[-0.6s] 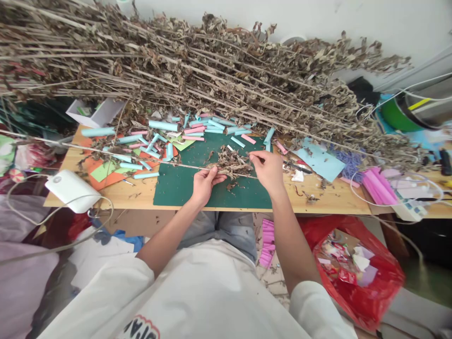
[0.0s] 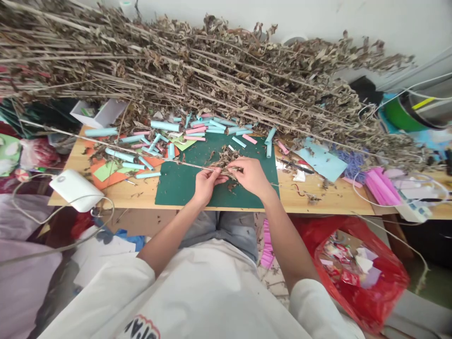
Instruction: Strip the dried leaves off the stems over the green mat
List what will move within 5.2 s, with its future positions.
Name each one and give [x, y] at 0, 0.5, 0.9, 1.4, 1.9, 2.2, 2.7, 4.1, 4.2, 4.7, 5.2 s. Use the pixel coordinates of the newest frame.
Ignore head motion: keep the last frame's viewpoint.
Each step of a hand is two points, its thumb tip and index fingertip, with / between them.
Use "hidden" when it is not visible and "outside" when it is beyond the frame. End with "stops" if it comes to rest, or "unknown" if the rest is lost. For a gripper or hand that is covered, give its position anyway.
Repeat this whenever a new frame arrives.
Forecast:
long thin dried stem: [165, 160] [163, 162] [161, 162] [158, 162] [156, 168] [158, 166] [154, 168] [153, 162] [153, 162] [157, 162] [157, 166]
right hand: [230, 170]/[225, 170] [247, 157]/[243, 149] [227, 179]/[220, 173] [236, 175]/[231, 178] [251, 158]/[247, 154] [228, 174]/[224, 172] [233, 171]/[229, 175] [242, 178]/[240, 181] [242, 178]/[240, 181] [254, 163]/[251, 168] [273, 170]/[266, 166]

